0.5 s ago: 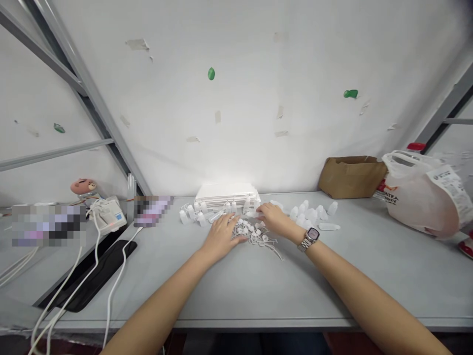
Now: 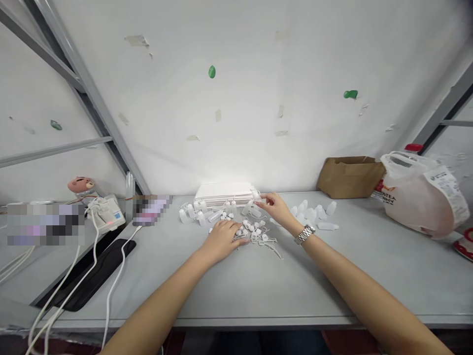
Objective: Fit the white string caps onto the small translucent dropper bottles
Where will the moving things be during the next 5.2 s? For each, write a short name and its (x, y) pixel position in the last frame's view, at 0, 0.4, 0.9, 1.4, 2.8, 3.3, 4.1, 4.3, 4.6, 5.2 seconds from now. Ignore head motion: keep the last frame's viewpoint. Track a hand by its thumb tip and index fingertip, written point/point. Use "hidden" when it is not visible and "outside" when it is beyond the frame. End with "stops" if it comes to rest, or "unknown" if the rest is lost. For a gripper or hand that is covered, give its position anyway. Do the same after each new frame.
small translucent dropper bottle: (255, 210) (242, 204) (251, 203) (251, 203) (251, 203) (251, 203) (251, 203) (251, 203) (251, 203) hidden
small translucent dropper bottle: hidden hidden hidden (276, 219) (251, 219) (241, 225) (246, 225) stops
left hand: (248, 241)/(244, 226) (245, 240)/(243, 228) (245, 238)/(242, 228) (237, 231)/(232, 230) (235, 222)/(236, 223) (229, 210)/(225, 211) (246, 226)/(248, 219) (243, 226)/(247, 213) (241, 218)/(244, 214) (242, 220)/(242, 224)
right hand: (256, 202)/(259, 201) (243, 203)/(243, 201) (255, 196)/(256, 191) (276, 218)/(277, 218) (250, 220)/(250, 218) (245, 229)/(244, 225) (247, 227)/(246, 227) (248, 226)/(248, 227) (248, 227)/(246, 225) (248, 228)/(252, 217)

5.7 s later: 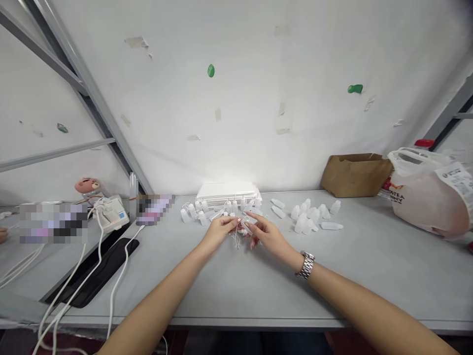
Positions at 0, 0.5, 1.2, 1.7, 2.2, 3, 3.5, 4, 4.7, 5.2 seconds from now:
small translucent dropper bottle: (246, 224) (248, 225) (246, 227) (255, 216) (254, 217) (250, 215) (245, 222) stops
white string cap: hidden hidden hidden hidden (243, 228) (228, 208) (236, 219) stops
left hand: (242, 219)/(246, 221) (243, 222)/(245, 217) (244, 222)/(247, 220) (236, 220)/(235, 217) (242, 232)/(246, 229) (230, 209)/(229, 207) (238, 221)/(240, 215) (239, 223)/(242, 217) (238, 217)/(240, 211) (237, 214)/(240, 213)
right hand: (248, 223)/(244, 213) (245, 230)/(250, 228) (245, 230)/(248, 230) (254, 217)/(253, 216) (253, 218)/(252, 217) (252, 220)/(248, 218) (248, 227)/(245, 222) (250, 226)/(246, 219) (251, 218)/(249, 224) (249, 220)/(246, 227)

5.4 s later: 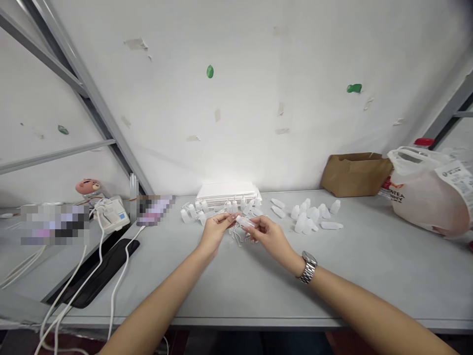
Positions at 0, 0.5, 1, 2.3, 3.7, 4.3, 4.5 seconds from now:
left hand: (237, 215)/(240, 216) (236, 214)/(240, 216) (239, 216)/(243, 219) (230, 213)/(234, 211) (234, 220)/(237, 216) (227, 206)/(233, 216) (230, 208)/(234, 218)
right hand: (245, 227)/(248, 225) (247, 224)/(245, 233) (245, 229)/(245, 237) (254, 220)/(250, 216) (248, 234)/(243, 224) (256, 219)/(252, 215) (253, 221)/(249, 217)

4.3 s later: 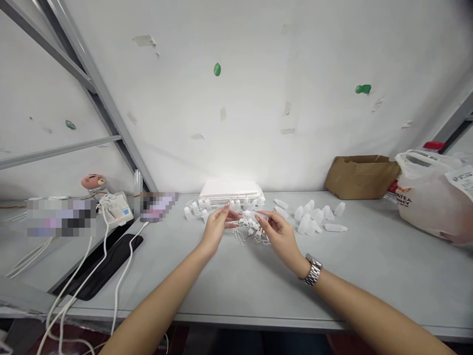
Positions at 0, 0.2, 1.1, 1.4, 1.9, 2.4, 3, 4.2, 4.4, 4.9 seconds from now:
small translucent dropper bottle: (251, 215) (248, 219) (247, 224) (270, 202) (268, 206) (270, 203) stops
small translucent dropper bottle: (282, 212) (282, 212) (282, 212) (281, 211) (281, 210) (280, 209) (278, 210) (256, 215) (254, 215) (252, 215)
white string cap: (245, 214) (243, 218) (241, 221) (264, 196) (264, 206) hidden hidden hidden hidden hidden
left hand: (231, 205)/(237, 215) (234, 207)/(237, 217) (236, 210)/(237, 220) (225, 205)/(224, 204) (230, 218)/(231, 219) (228, 219)/(229, 221) (237, 224)/(241, 216) (244, 223)/(242, 224) (244, 221)/(244, 217) (242, 217)/(244, 213)
right hand: (260, 218)/(255, 214) (257, 221)/(253, 216) (251, 228)/(249, 224) (268, 205)/(270, 204) (268, 209)/(271, 213) (286, 208)/(285, 208) (287, 213)/(286, 214) (259, 221)/(258, 215) (257, 220)/(255, 214) (257, 222)/(253, 216)

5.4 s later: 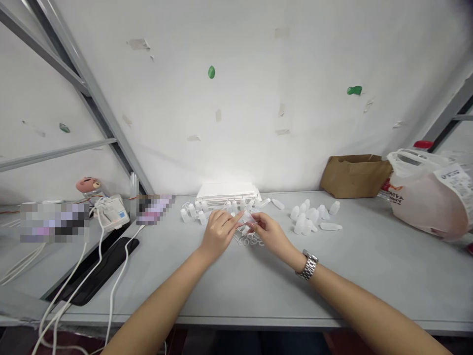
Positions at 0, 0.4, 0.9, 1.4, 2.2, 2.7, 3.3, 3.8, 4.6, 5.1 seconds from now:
white string cap: hidden hidden hidden hidden hidden hidden (235, 226) (235, 227) (229, 209) (237, 218)
left hand: (238, 223)/(245, 213) (238, 223)/(245, 208) (240, 226)/(249, 213) (243, 223)/(245, 207) (244, 222)/(247, 216) (242, 218)/(245, 216) (236, 225)/(234, 225) (235, 230)/(238, 226) (231, 211)/(232, 206) (239, 221)/(241, 215)

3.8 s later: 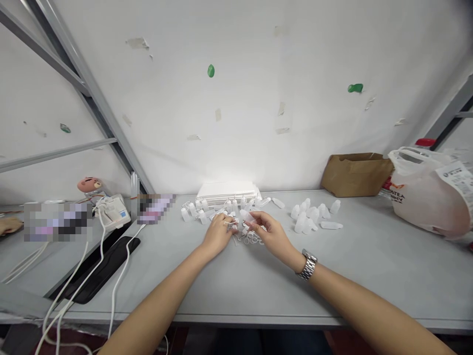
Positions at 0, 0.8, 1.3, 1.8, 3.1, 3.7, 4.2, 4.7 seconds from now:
white string cap: (235, 226) (229, 209) (237, 217) (237, 220) (239, 218) (235, 215) (237, 214) (242, 209)
left hand: (235, 229)/(238, 225) (230, 210)/(232, 205) (239, 220)/(241, 214) (238, 221)/(238, 216) (241, 220)/(243, 217) (237, 214)/(238, 214) (239, 215)/(242, 213) (242, 223)/(244, 221)
right hand: (250, 222)/(247, 217) (250, 221)/(248, 215) (250, 224)/(244, 217) (249, 224)/(244, 217) (248, 224)/(250, 232) (245, 224)/(248, 228) (248, 223)/(246, 231) (257, 210)/(254, 216)

